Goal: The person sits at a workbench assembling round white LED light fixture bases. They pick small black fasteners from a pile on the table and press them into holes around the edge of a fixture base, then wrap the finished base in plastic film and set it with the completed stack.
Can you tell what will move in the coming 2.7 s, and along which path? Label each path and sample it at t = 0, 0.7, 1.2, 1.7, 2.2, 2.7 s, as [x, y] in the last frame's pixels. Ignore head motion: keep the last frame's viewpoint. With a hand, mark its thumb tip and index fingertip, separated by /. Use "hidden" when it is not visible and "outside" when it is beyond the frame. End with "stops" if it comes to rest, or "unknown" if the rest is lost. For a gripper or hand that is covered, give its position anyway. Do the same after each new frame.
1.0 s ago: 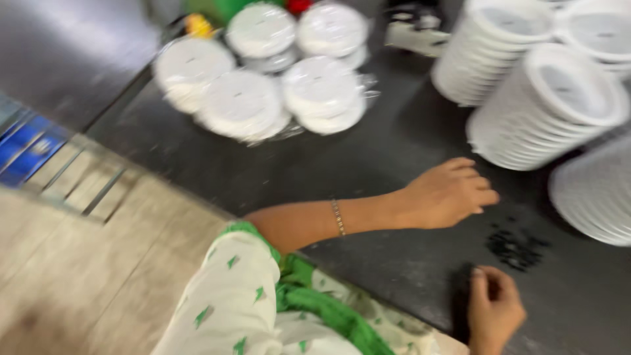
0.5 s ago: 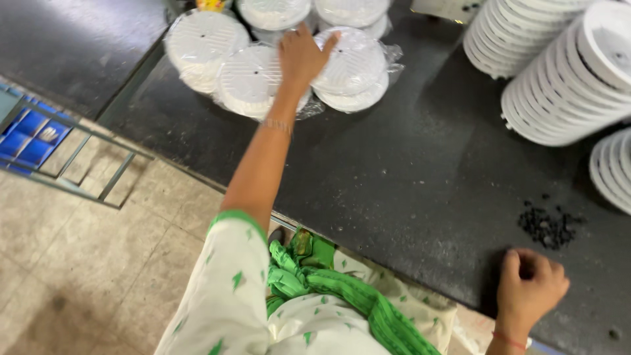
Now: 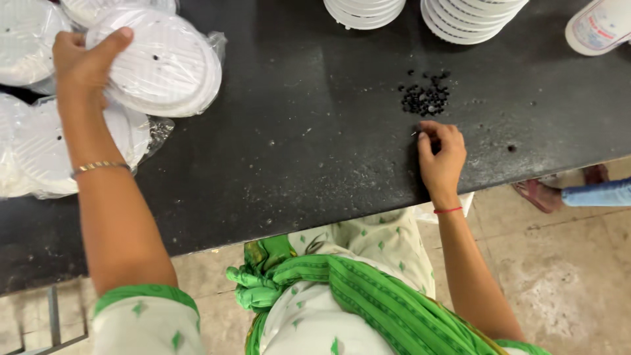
plastic-wrapped round white fixture base: [155, 60] [323, 149] [320, 141] [330, 144] [331, 128] [328, 124]
left hand: [128, 33]/[97, 36] [321, 156]/[317, 131] [317, 155]/[317, 131] [319, 135]/[313, 135] [319, 163]/[329, 133] [319, 152]/[321, 147]
right hand: [424, 135]/[424, 126] [326, 192]/[338, 114] [331, 162]/[333, 138] [358, 139]/[363, 135] [342, 170]/[344, 133] [344, 150]/[345, 142]

